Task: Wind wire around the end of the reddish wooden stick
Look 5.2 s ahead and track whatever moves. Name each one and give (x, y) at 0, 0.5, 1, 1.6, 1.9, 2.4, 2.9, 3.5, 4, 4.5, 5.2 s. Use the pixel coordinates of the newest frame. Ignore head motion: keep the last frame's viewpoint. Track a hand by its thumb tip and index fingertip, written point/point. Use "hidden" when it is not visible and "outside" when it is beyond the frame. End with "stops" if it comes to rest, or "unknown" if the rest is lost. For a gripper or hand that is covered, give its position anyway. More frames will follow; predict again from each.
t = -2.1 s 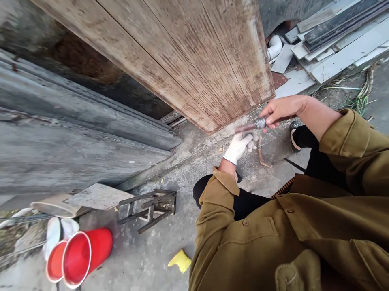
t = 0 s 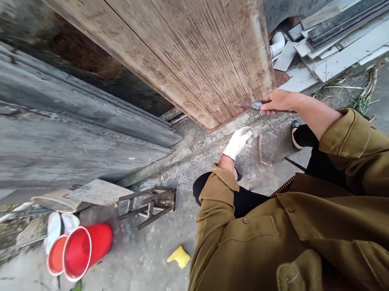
reddish wooden stick with wire wrapping: (260, 106) (271, 143) (259, 111) (264, 103) (264, 107) (266, 109) (264, 110) (265, 113) (262, 104) (261, 105) (259, 105)
thin silver wire coil: (251, 132) (260, 142) (250, 131) (249, 132) (247, 130) (240, 124) (243, 128) (234, 127) (248, 130) (250, 130) (253, 131)
left hand: (256, 132)/(256, 136) (266, 140)/(262, 146) (244, 122)/(255, 130) (249, 124)/(253, 126) (254, 141)/(254, 136) (243, 121)/(245, 122) (244, 131)/(247, 130) (236, 128)/(239, 128) (249, 130)/(251, 132) unknown
right hand: (257, 110)/(262, 114) (277, 141)/(280, 142) (249, 110)/(255, 117) (256, 102)/(262, 104) (256, 107)/(259, 108) (257, 107)/(260, 107) (254, 109)/(259, 109) (254, 107)/(257, 108) (252, 97)/(258, 100) (251, 105)/(257, 106) (255, 111)/(257, 111)

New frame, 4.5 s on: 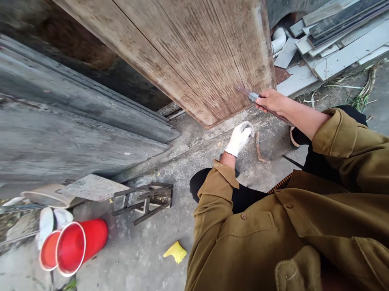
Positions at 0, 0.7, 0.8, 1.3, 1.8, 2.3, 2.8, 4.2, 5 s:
reddish wooden stick with wire wrapping: (260, 102) (258, 102) (256, 100) (253, 105) (253, 107) (269, 144) (265, 123) (261, 120) (261, 116)
thin silver wire coil: (249, 127) (252, 127) (253, 128) (250, 131) (251, 130) (255, 134) (249, 133) (254, 135) (249, 130)
right hand: (251, 101)/(256, 103) (255, 108)/(257, 108) (251, 105)/(252, 106) (248, 112)/(243, 109) (250, 112)/(246, 109) (275, 140)/(277, 142) (258, 129)/(263, 127) (253, 124)/(256, 124) (252, 118)/(259, 120)

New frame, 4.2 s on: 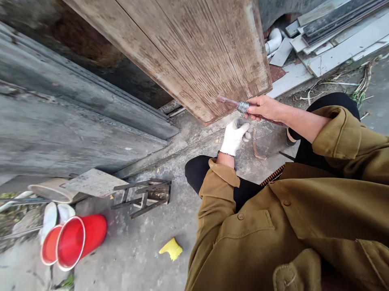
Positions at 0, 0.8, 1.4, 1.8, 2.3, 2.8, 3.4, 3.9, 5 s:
reddish wooden stick with wire wrapping: (249, 109) (249, 105) (260, 101) (255, 112) (234, 101) (233, 102) (236, 105) (251, 121) (253, 144)
thin silver wire coil: (244, 125) (239, 120) (247, 120) (248, 128) (222, 113) (222, 117) (227, 119) (241, 131) (240, 135)
left hand: (251, 123)/(247, 125) (242, 120)/(242, 118) (253, 114)/(252, 118) (253, 128)/(253, 127) (228, 117)/(228, 111) (232, 120)/(232, 119) (231, 119)/(232, 117) (244, 133)/(246, 134) (244, 136)/(244, 136)
right hand: (241, 112)/(245, 113) (241, 107)/(247, 109) (257, 109)/(250, 109) (256, 120)/(251, 121) (229, 102)/(233, 107) (230, 106)/(234, 109) (235, 107)/(236, 111) (259, 122)/(262, 122) (257, 145)/(263, 142)

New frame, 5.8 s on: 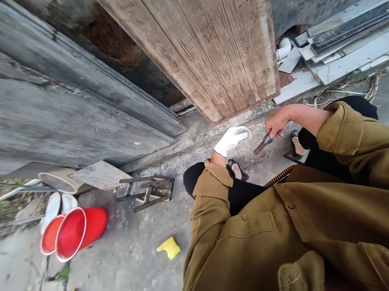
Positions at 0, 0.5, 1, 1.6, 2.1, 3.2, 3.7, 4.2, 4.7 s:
reddish wooden stick with wire wrapping: (267, 140) (264, 101) (265, 143) (260, 119) (264, 126) (268, 107) (266, 141) (269, 98) (269, 144)
thin silver wire coil: (246, 133) (250, 132) (248, 132) (254, 135) (249, 131) hidden (254, 139) (250, 130) (251, 136)
left hand: (251, 135)/(249, 137) (258, 134)/(255, 137) (252, 135)/(252, 136) (258, 138)/(257, 140) (256, 130)/(252, 132) unknown
right hand: (270, 139)/(277, 138) (257, 102)/(265, 110) (269, 142)/(277, 141) (261, 123)/(270, 124) (261, 127)/(271, 131) (262, 110)/(273, 116) (268, 141)/(279, 138) (260, 99)/(265, 108) (274, 145)/(282, 141)

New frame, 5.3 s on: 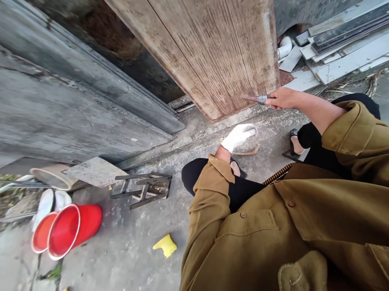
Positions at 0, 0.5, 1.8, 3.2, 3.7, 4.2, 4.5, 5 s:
reddish wooden stick with wire wrapping: (266, 100) (261, 138) (264, 107) (273, 131) (273, 130) (266, 112) (280, 146) (269, 111)
thin silver wire coil: (252, 130) (250, 132) (254, 132) (253, 138) (260, 137) (263, 141) (260, 145) (263, 143)
left hand: (259, 132)/(255, 135) (253, 132)/(252, 134) (257, 134)/(257, 137) (258, 137)/(258, 139) (263, 138)/(263, 140) (268, 140)/(268, 146) (266, 145)/(265, 147) (271, 141)/(271, 145)
right hand: (264, 104)/(273, 107) (266, 137)/(271, 137) (265, 111)/(273, 112) (276, 137)/(281, 136) (274, 132)/(285, 130) (265, 116)/(272, 119) (283, 146)/(290, 142) (269, 116)/(276, 118)

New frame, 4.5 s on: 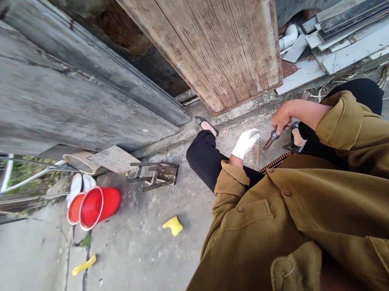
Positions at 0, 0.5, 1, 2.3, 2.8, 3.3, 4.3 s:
reddish wooden stick with wire wrapping: (274, 136) (265, 102) (263, 123) (262, 107) (261, 113) (272, 126) (271, 136)
thin silver wire coil: (256, 135) (258, 133) hidden (257, 132) (250, 128) (258, 133) (255, 131)
right hand: (278, 136)/(284, 131) (265, 106)/(272, 108) (267, 125)/(272, 127) (262, 112)/(270, 113) (263, 117)/(268, 119) (274, 128)/(282, 124) (273, 134)/(281, 130)

